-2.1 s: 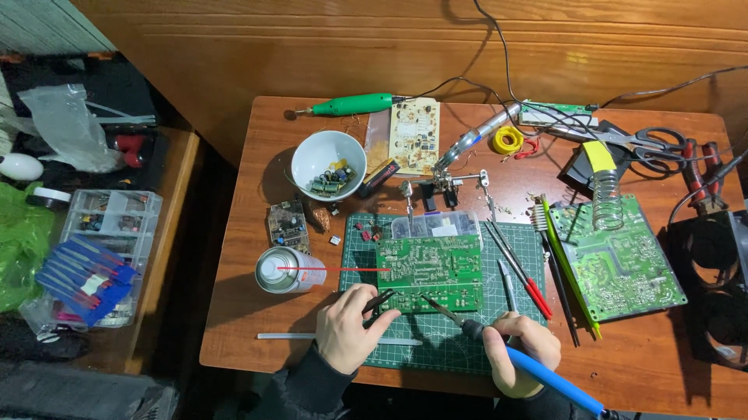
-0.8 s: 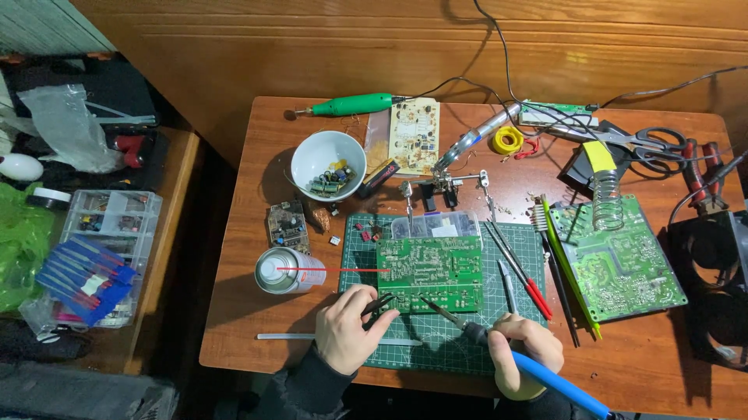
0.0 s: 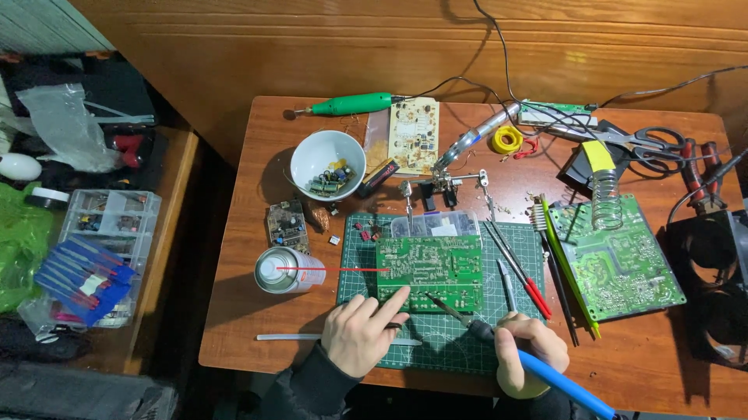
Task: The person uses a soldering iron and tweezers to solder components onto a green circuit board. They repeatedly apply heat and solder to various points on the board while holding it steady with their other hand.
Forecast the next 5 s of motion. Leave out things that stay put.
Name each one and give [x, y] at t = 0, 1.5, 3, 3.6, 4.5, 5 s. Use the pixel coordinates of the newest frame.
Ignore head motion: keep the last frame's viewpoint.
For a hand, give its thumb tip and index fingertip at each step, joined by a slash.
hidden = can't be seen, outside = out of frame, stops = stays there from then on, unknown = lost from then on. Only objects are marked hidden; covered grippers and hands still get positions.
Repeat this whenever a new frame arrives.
left hand: [402, 309]/[406, 287] [401, 310]/[403, 291] [400, 311]/[400, 289] [400, 311]/[398, 287] [400, 311]/[397, 290] [408, 320]/[394, 299]

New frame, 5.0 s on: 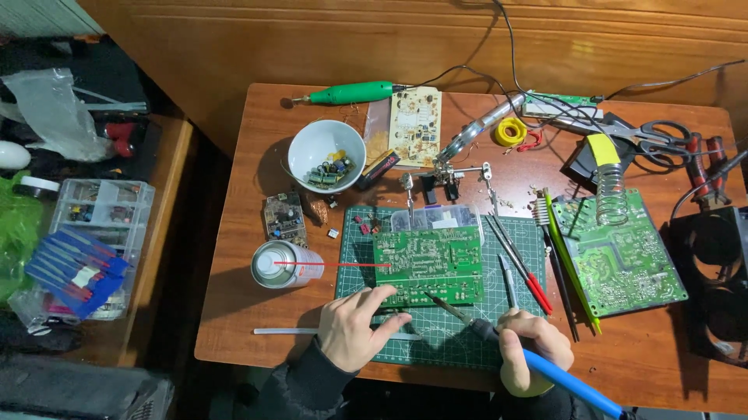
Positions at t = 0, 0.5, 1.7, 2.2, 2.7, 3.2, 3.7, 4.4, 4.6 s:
blue soldering iron: [527, 357] [536, 359] [520, 352] [514, 354] [515, 355] [541, 360] stops
black tweezers: [387, 312] hidden [380, 314] [380, 313] [380, 312] hidden hidden [427, 317] [424, 317]
left hand: [408, 315]/[393, 293] [394, 301]/[389, 293] [401, 301]/[387, 267] [400, 301]/[388, 268] [397, 301]/[390, 270] [401, 319]/[387, 283] [424, 329]/[426, 303] [429, 313]/[423, 321] [431, 314]/[425, 322]
right hand: [504, 330]/[501, 336] [519, 332]/[514, 339] [495, 320]/[498, 335] [488, 321]/[492, 337] [491, 325]/[492, 339] [534, 336]/[526, 340] [534, 335]/[526, 340] [529, 338]/[524, 341] [527, 335]/[522, 341]

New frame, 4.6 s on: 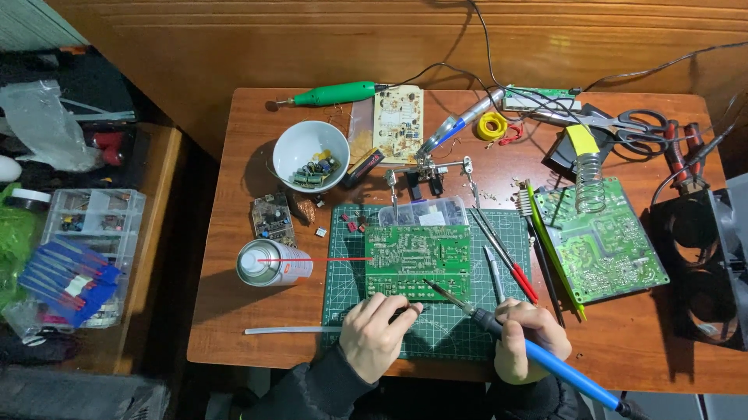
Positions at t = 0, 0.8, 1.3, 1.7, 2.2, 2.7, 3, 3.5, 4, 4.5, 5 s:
black tweezers: [410, 309] [417, 313] [417, 315] [416, 317] [421, 313] [421, 311] [418, 308] [425, 310] stops

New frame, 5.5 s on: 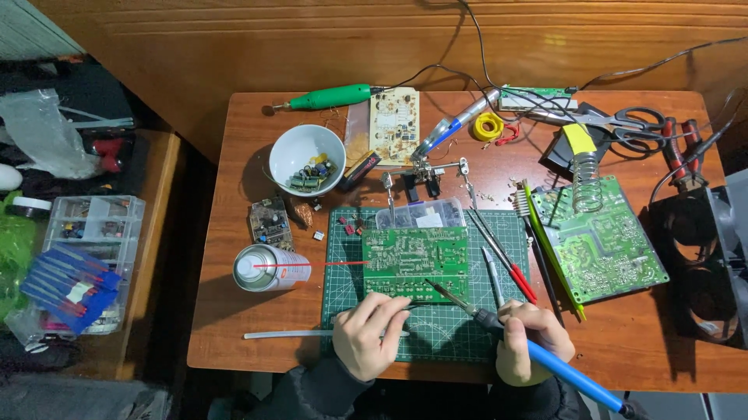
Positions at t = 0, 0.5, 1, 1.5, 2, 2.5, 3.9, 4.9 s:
black tweezers: [409, 306] [406, 313] [403, 320] [399, 320] [402, 319] hidden hidden hidden
left hand: [406, 313]/[409, 300] [399, 305]/[398, 293] [410, 297]/[405, 296] [413, 316]/[401, 289] [408, 296]/[398, 289] [406, 290]/[406, 284] [411, 278]/[413, 275] [413, 283]/[417, 278]
right hand: [512, 320]/[508, 327] [512, 319]/[510, 327] [513, 318]/[509, 327] [514, 318]/[511, 326] [514, 317]/[511, 327] [515, 317]/[511, 327] [525, 311]/[521, 326] [524, 310]/[520, 324]

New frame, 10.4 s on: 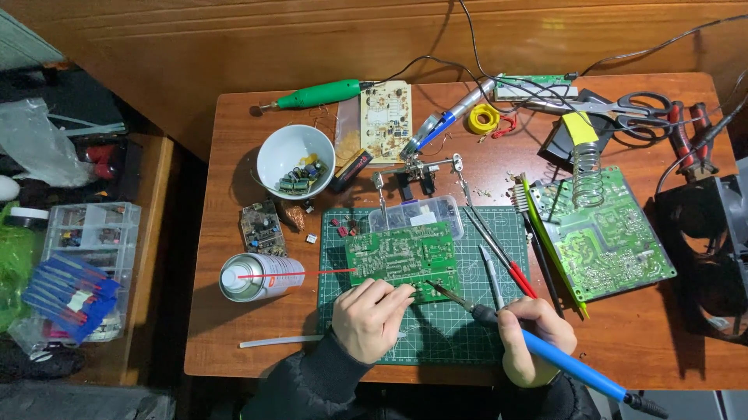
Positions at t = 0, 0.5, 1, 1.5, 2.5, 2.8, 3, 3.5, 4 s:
left hand: [409, 294]/[411, 288] [409, 291]/[410, 285] [409, 293]/[412, 286] [409, 296]/[410, 285] [409, 321]/[409, 313] [419, 329]/[412, 329] [422, 327]/[412, 330] [418, 326]/[415, 322] [411, 326]/[401, 302]
right hand: [505, 313]/[503, 321] [500, 313]/[501, 323] [503, 313]/[503, 323] [506, 313]/[504, 321] [509, 328]/[506, 331] stops

